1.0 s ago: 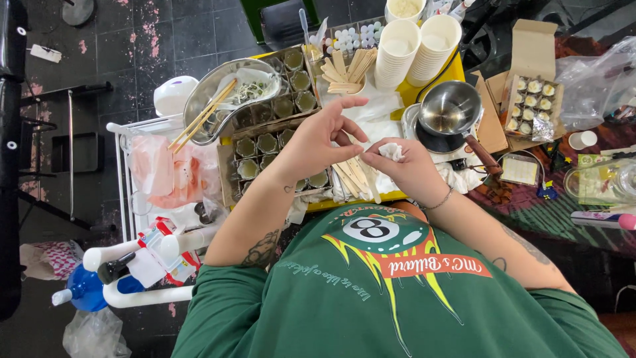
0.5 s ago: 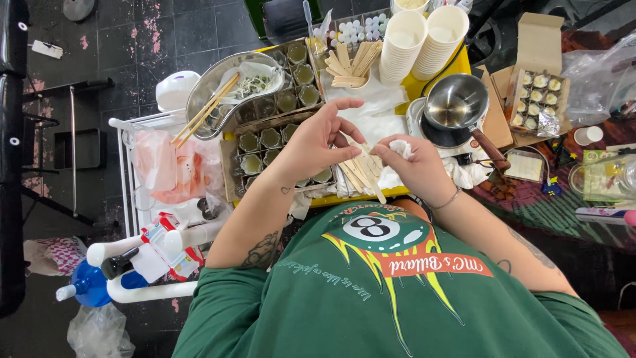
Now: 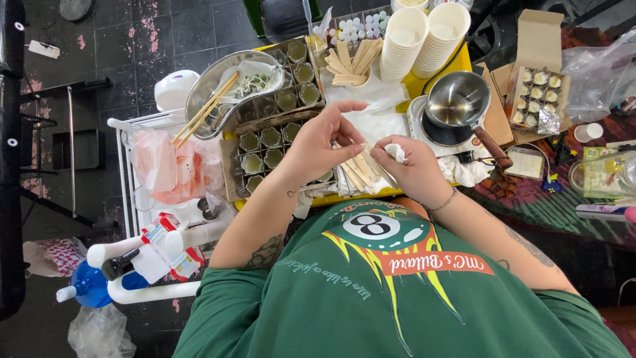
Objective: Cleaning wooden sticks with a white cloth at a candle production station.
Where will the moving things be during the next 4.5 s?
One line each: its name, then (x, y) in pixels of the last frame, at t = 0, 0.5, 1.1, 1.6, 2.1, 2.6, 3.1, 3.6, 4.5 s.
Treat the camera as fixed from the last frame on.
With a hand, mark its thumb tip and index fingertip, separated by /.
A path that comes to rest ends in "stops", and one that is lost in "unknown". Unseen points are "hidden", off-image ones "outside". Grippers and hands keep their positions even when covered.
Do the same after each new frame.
crumpled white cloth: (395, 152) (412, 163) (397, 155) (396, 156) (401, 153) (399, 156) (399, 158) (393, 165) (405, 169)
left hand: (361, 149)/(365, 107) (356, 147)/(359, 109) (367, 152)/(372, 115) (366, 155)/(376, 117) (368, 157)/(378, 122) (367, 158)/(378, 124) (366, 158)/(374, 126) (367, 163)/(378, 127) (337, 52)/(341, 41)
right hand: (374, 155)/(374, 154) (399, 169)/(414, 168) (376, 163)/(378, 160) (375, 163)/(374, 163) (380, 161)/(378, 163) (379, 165)/(376, 164) (379, 165)/(378, 162) (377, 171)/(377, 164) (387, 173)/(392, 175)

